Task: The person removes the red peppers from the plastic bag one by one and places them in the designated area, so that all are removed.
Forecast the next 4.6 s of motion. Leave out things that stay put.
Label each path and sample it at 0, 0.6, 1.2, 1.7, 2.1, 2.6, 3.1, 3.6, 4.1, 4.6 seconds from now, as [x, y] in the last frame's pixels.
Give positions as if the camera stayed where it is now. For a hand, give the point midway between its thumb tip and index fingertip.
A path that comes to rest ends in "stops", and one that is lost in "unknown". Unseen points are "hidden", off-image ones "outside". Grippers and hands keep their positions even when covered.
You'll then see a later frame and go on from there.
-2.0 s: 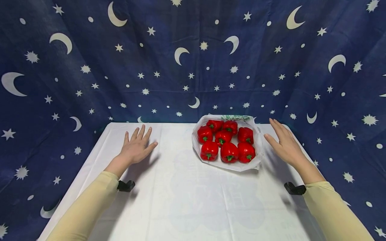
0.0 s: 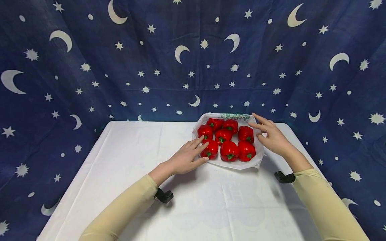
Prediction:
left hand: [209, 151] [213, 151] [213, 145] [213, 145] [213, 145] [214, 146] [214, 147] [211, 139] [210, 144] [210, 147]

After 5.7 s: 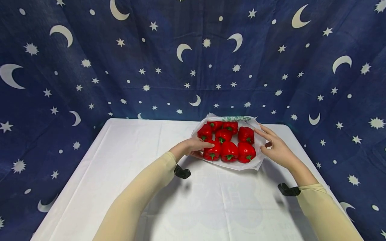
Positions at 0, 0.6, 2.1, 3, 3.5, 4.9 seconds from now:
red bell pepper: [212, 151] [213, 152] [179, 144] [167, 132] [173, 132] [171, 134]
left hand: [212, 148] [212, 149] [176, 142] [166, 129] [171, 128] [166, 131]

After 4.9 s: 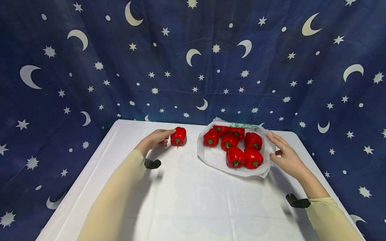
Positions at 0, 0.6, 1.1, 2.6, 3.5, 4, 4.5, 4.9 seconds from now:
left hand: [173, 133] [173, 130] [186, 143] [234, 157] [235, 152] [237, 153] stops

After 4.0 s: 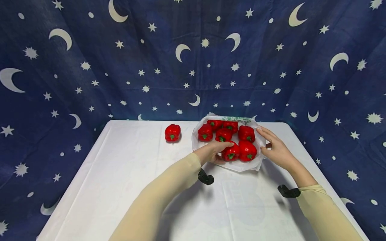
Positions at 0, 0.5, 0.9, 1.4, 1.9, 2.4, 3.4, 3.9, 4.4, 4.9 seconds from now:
red bell pepper: [230, 152] [231, 151] [230, 151] [229, 152] [224, 151] [212, 150] [172, 138] [159, 134] [153, 131] [152, 130]
left hand: [231, 147] [232, 148] [233, 148] [230, 147] [226, 147] [214, 146] [171, 135] [159, 130] [152, 126] [151, 125]

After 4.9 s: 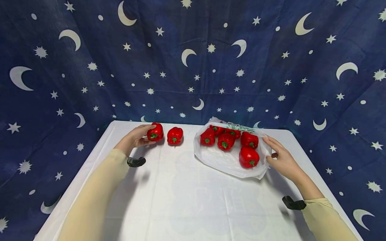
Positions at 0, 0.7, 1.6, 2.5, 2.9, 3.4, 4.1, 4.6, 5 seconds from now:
left hand: [154, 127] [157, 128] [156, 129] [151, 129] [145, 116] [166, 118] [221, 143] [236, 156] [241, 154]

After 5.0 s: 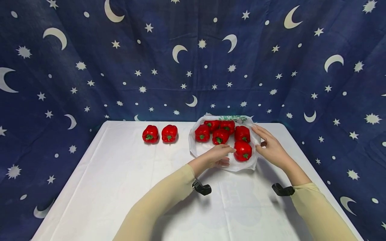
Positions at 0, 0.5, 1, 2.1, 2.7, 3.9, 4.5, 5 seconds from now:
red bell pepper: [242, 151] [242, 151] [243, 152] [241, 149] [240, 150] [228, 150] [194, 141] [151, 124]
left hand: [235, 149] [236, 146] [241, 145] [240, 144] [240, 146] [227, 143] [192, 134] [148, 119]

